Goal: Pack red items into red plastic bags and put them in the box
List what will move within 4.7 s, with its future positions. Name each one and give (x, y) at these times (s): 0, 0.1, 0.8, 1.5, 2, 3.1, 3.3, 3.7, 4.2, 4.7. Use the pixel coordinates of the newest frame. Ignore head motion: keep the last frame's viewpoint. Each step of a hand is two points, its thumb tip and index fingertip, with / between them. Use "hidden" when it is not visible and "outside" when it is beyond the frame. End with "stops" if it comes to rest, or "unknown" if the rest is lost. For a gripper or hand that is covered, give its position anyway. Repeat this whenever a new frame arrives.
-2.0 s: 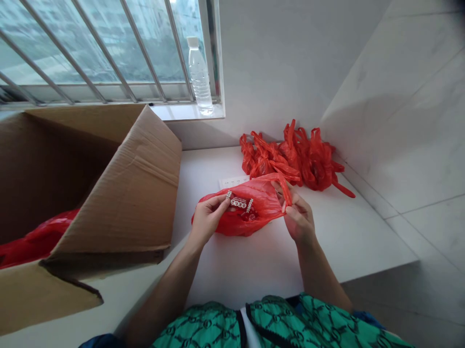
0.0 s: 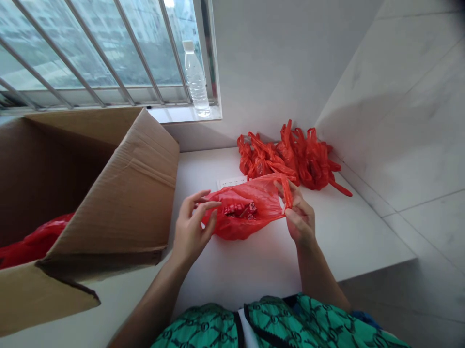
red plastic bag: (245, 210) (244, 210) (242, 214) (221, 205) (223, 212) (229, 205) (229, 207) (228, 209) (228, 206) (234, 209)
left hand: (218, 212)/(224, 207) (211, 216)/(209, 204) (188, 223)/(191, 207) (178, 148)/(180, 139) (239, 181)/(221, 150) (226, 173)/(227, 174) (225, 172)/(227, 173) (230, 174)/(233, 173) (199, 171)/(197, 172) (230, 206)/(227, 197)
right hand: (285, 210)/(291, 218) (285, 210)/(290, 217) (287, 197)/(288, 180) (282, 131)/(271, 151) (219, 188)/(210, 158) (238, 166)/(229, 172) (234, 176)/(230, 180) (238, 176)/(234, 176) (268, 215)/(269, 214) (241, 211)/(239, 180)

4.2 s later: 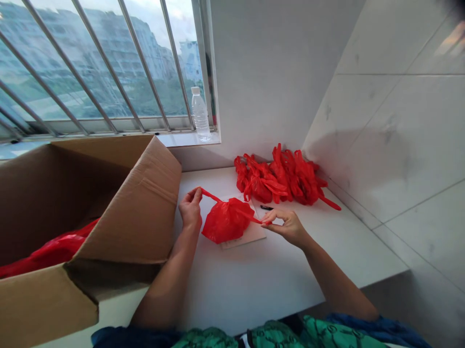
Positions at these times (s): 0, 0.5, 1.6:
red plastic bag: (227, 220) (233, 223) (233, 228)
left hand: (201, 189)/(199, 189) (229, 220)/(227, 212) (225, 230)/(225, 214)
right hand: (264, 227)/(265, 227) (239, 225)/(237, 196) (229, 230)/(231, 212)

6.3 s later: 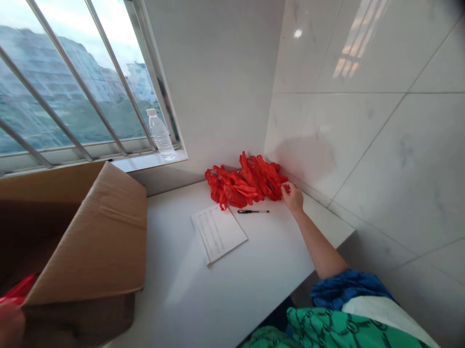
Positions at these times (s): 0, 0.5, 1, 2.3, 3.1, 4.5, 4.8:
red plastic bag: (278, 184) (273, 175) (204, 225) (210, 221) (205, 217) (218, 231) (217, 231)
right hand: (282, 186)/(281, 186) (281, 175)/(282, 174) (215, 208)/(213, 208) (222, 220)/(221, 214) (222, 203)/(221, 201) (236, 233)/(227, 218) (223, 227)/(216, 221)

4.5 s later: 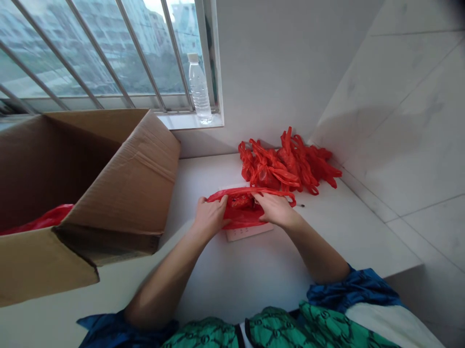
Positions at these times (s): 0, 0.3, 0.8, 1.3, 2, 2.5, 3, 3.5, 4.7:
red plastic bag: (243, 209) (242, 208) (237, 205) (238, 205) (242, 205) (239, 205) (241, 206) (244, 203) (240, 196)
left hand: (230, 218)/(227, 201) (232, 211)/(234, 199) (230, 221)/(229, 208) (229, 218)/(225, 221) (230, 201)/(223, 206) (230, 194)/(231, 195) (240, 215)/(236, 213) (217, 209)/(213, 189) (181, 144)/(188, 143)
right hand: (262, 215)/(254, 197) (248, 205)/(242, 197) (243, 196)/(242, 190) (250, 202)/(246, 196) (247, 197)/(246, 194) (251, 198)/(245, 197) (261, 203)/(250, 196) (276, 186)/(276, 178) (286, 145)/(287, 121)

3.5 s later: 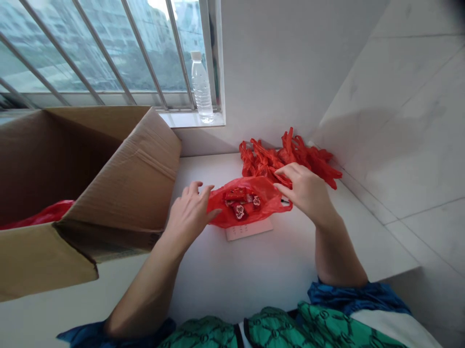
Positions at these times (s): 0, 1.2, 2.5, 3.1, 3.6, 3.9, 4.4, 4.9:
red plastic bag: (244, 203) (241, 195) (233, 210) (231, 210) (232, 207) (235, 205) (235, 212) (237, 212)
left hand: (217, 208)/(214, 188) (183, 142)/(190, 141) (238, 190)/(240, 165) (224, 176)/(226, 172) (198, 186)/(192, 176) (230, 199)/(226, 192) (230, 214)/(231, 192) (230, 213)/(233, 194)
right hand: (277, 186)/(276, 178) (288, 145)/(290, 121) (237, 185)/(236, 167) (251, 203)/(255, 206) (276, 219)/(269, 205) (243, 204)/(240, 183) (232, 209)/(233, 190) (232, 210)/(232, 194)

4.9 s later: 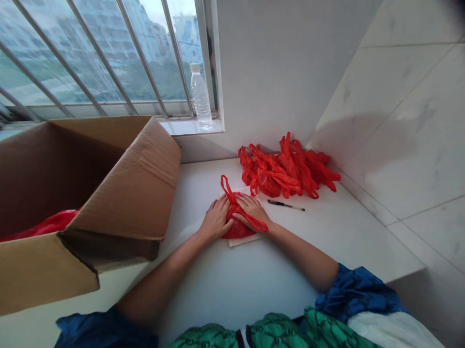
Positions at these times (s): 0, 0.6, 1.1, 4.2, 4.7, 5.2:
right hand: (233, 215)/(233, 198) (234, 214)/(234, 200) (236, 222)/(236, 196) (252, 223)/(251, 226) (249, 217)/(247, 219) (245, 181)/(242, 179)

